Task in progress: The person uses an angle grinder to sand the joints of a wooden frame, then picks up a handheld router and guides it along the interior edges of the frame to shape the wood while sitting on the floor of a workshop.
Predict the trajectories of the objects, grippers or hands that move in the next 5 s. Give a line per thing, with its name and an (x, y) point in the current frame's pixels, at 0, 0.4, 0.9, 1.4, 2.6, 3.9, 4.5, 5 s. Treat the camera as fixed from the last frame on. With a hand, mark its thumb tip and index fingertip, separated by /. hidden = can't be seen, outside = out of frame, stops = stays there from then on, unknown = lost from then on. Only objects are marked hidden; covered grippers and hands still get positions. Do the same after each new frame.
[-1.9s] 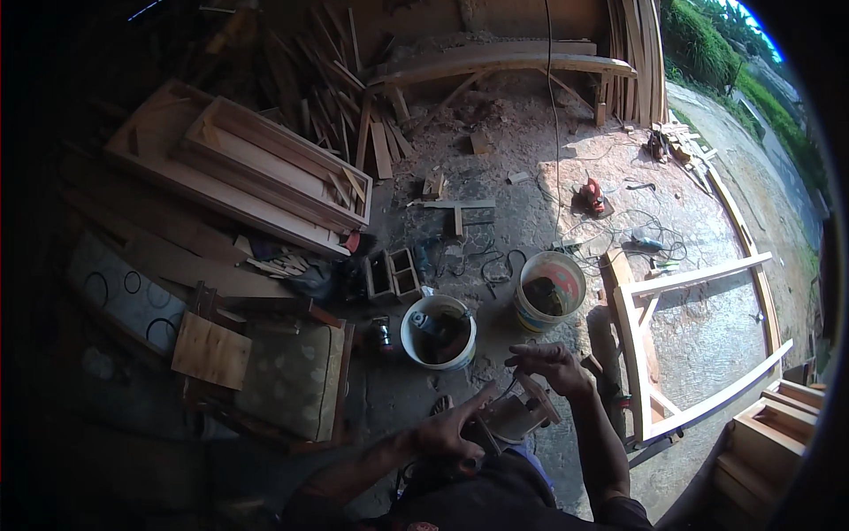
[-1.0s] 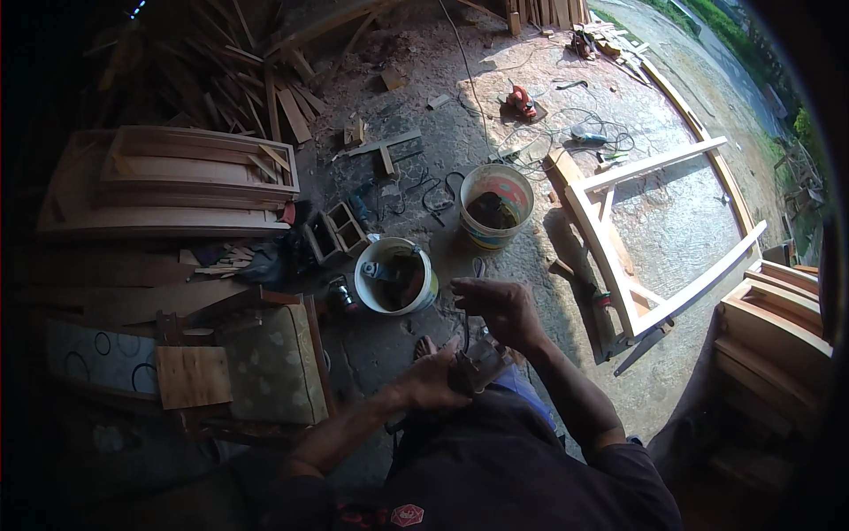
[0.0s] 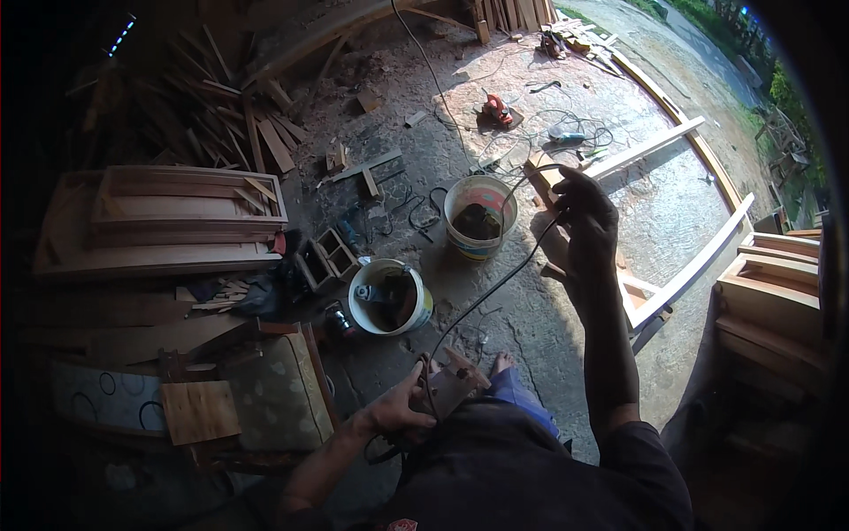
handheld trim router with cord: (440, 392) (363, 360) (387, 340) (238, 387) (431, 188) (491, 344) (520, 352) (496, 270)
left hand: (433, 419)/(423, 363) (365, 372)/(382, 355) (385, 366)/(394, 331) (238, 378)/(246, 370) (442, 191)/(444, 187) (470, 344)/(487, 338) (516, 346)/(525, 347) (503, 263)/(504, 269)
right hand: (574, 202)/(567, 175) (602, 227)/(598, 211) (484, 254)/(475, 251) (691, 266)/(686, 268) (610, 181)/(605, 184) (575, 153)/(577, 160) (561, 162)/(559, 161) (519, 203)/(518, 205)

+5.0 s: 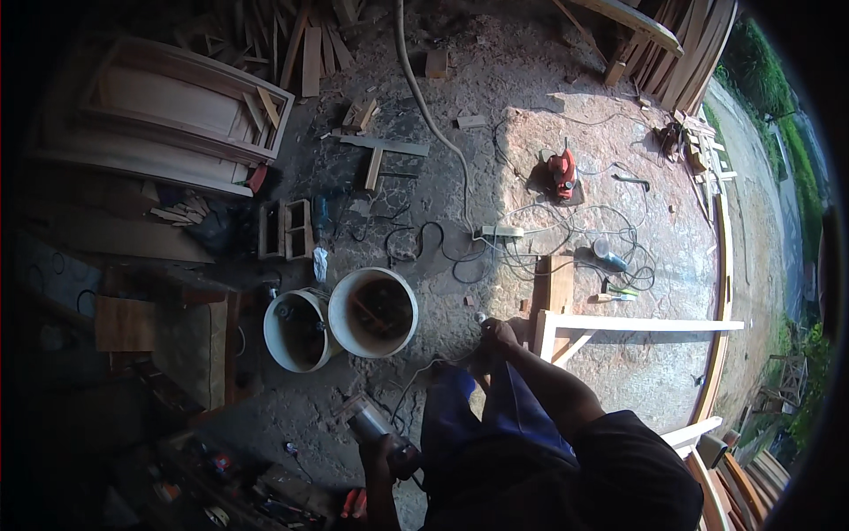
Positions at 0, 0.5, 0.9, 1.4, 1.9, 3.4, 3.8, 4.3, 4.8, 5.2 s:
handheld trim router with cord: (378, 435) (443, 351) (445, 323) (442, 312) (448, 314) stops
white power strip: (501, 232) (501, 232) (501, 232) (495, 226) (495, 228) (485, 239) stops
black planer cord with plug: hidden hidden hidden hidden (514, 224) (498, 233) (508, 197) (503, 189) stops
gray cord with plug: hidden hidden hidden hidden (475, 246) (475, 246) (475, 246) (481, 243) (502, 209) (513, 202)
left hand: (386, 437)/(388, 434) (450, 356)/(442, 350) (454, 331)/(444, 320) (453, 321)/(446, 312) (459, 324)/(450, 311) (465, 330)/(449, 313) stops
right hand: (483, 328)/(483, 325) (501, 289)/(500, 292) (515, 243)/(516, 247) (510, 227)/(515, 223) (517, 227)/(518, 215) (498, 237)/(499, 234) (509, 198)/(512, 199) (484, 241)/(486, 236) (507, 202)/(512, 193) (487, 254)/(489, 246)

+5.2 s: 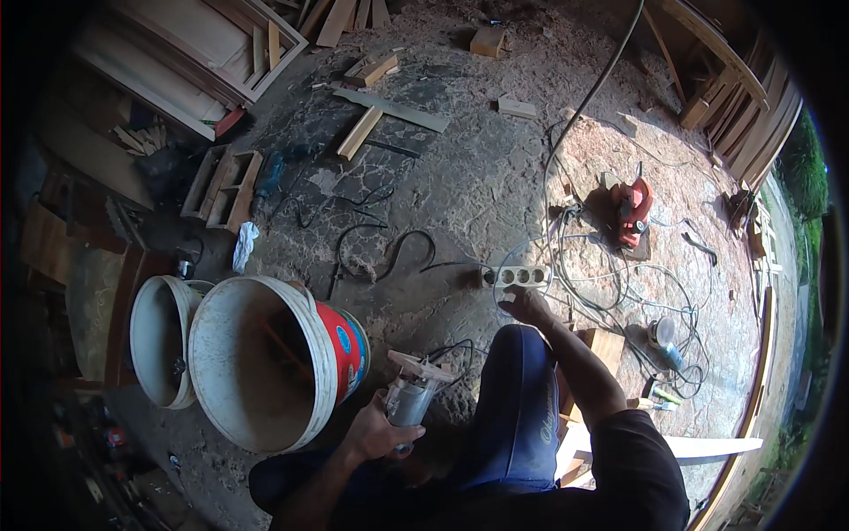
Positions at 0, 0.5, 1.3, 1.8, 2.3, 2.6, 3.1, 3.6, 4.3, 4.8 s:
handheld trim router with cord: (409, 402) (408, 408) (412, 407) (397, 411) (380, 396) (386, 384) (439, 332) (576, 235) (590, 281) (581, 281)
black drill cord with plug: (395, 248) (395, 248) (410, 245) (443, 221) (422, 179) stops
left hand: (423, 432)/(408, 402) (421, 435)/(403, 408) (429, 433)/(408, 405) (412, 438)/(397, 406) (396, 408)/(392, 384) (388, 374)/(392, 358) (423, 287)/(463, 319) (371, 202)/(365, 203) (397, 372)/(395, 354) (390, 326)/(390, 321)
right hand: (500, 303)/(505, 291) (573, 210)/(584, 201) (491, 290)/(487, 281) (473, 277)/(475, 276) (444, 273)/(447, 269) (421, 376)/(405, 350) (447, 296)/(442, 271) (546, 273)/(571, 246) (562, 309)/(575, 290) (558, 314)/(569, 297)

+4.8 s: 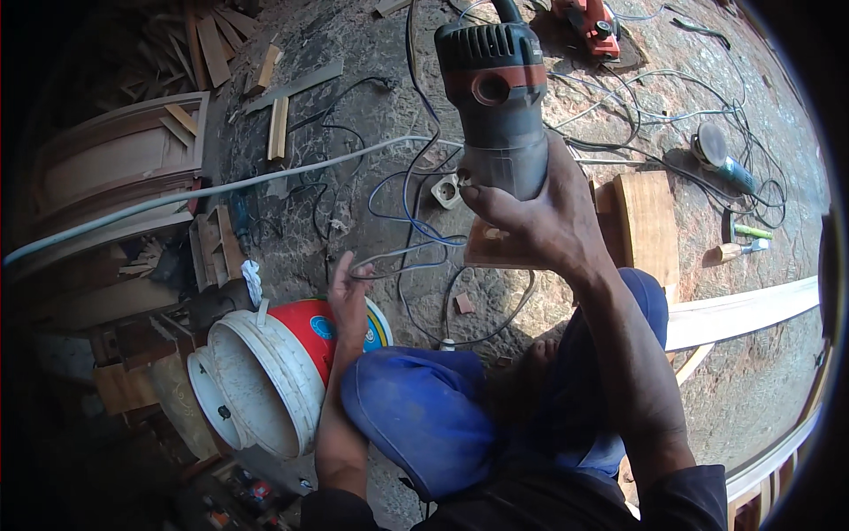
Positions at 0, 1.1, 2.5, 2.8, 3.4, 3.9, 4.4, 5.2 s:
handheld trim router with cord: (499, 126) (548, 88) (604, 68) (607, 67) (603, 68) (612, 70) (586, 69) hidden
left hand: (378, 285)/(379, 280) (388, 329)/(384, 321) (444, 197)/(438, 188) (446, 180)/(433, 178) (459, 179)/(444, 176) (465, 184)/(450, 178) (471, 184)/(457, 180) unknown
right hand: (474, 196)/(510, 156) (543, 153)/(586, 107) (570, 117)/(623, 87) (577, 118)/(629, 90) (576, 124)/(631, 90) (581, 124)/(635, 95) (571, 134)/(627, 92) unknown

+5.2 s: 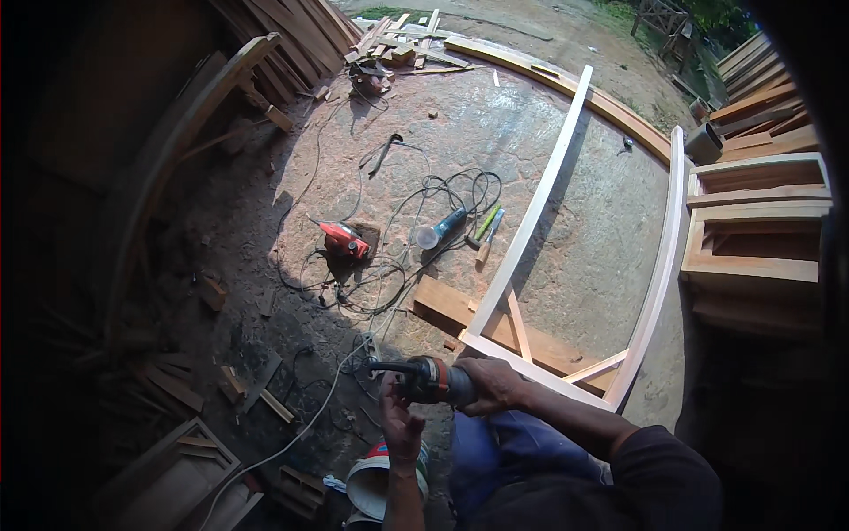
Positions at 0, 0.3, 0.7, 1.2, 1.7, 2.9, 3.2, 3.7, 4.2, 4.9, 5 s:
handheld trim router with cord: (438, 382) (501, 366) (586, 261) (676, 140) (680, 76) (613, 52) (606, 64) (598, 66) (597, 65) (593, 71) (592, 71)
left hand: (422, 420)/(392, 372) (517, 392)/(468, 334) (629, 287)/(576, 225) (632, 96)/(604, 77) (645, 25)/(632, 4) (611, 39)/(609, 40) (602, 51)/(600, 50) (589, 79)/(589, 69) (589, 75)/(587, 72) stops
right hand: (464, 408)/(456, 370) (520, 404)/(522, 353) (586, 320)/(599, 254) (682, 160)/(684, 131) (673, 86)/(683, 68) (605, 65)/(609, 59) (599, 72)/(605, 64) (591, 70)/(597, 64) (589, 70)/(595, 61) (586, 74)/(591, 68) (586, 75)/(591, 68)

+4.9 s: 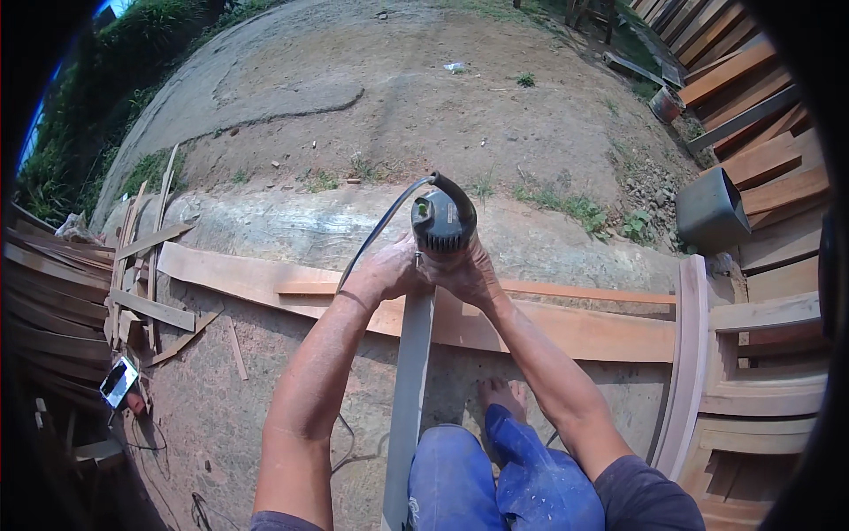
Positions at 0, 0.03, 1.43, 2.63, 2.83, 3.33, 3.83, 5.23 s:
handheld trim router with cord: (443, 230) (441, 233) (440, 197) (443, 180) (436, 211) (436, 273) (390, 391) (391, 431)
left hand: (434, 281)/(443, 245) (434, 286)/(443, 249) (420, 258)/(426, 215) (429, 243)/(430, 205) (423, 272)/(422, 237) (419, 332)/(421, 304) (402, 423)/(413, 389) (397, 457)/(407, 431)
right hand: (420, 268)/(433, 226) (419, 273)/(433, 231) (423, 238)/(442, 203) (424, 227)/(443, 191) (422, 256)/(431, 221) (416, 321)/(418, 298) (397, 429)/(405, 401) (391, 466)/(397, 427)

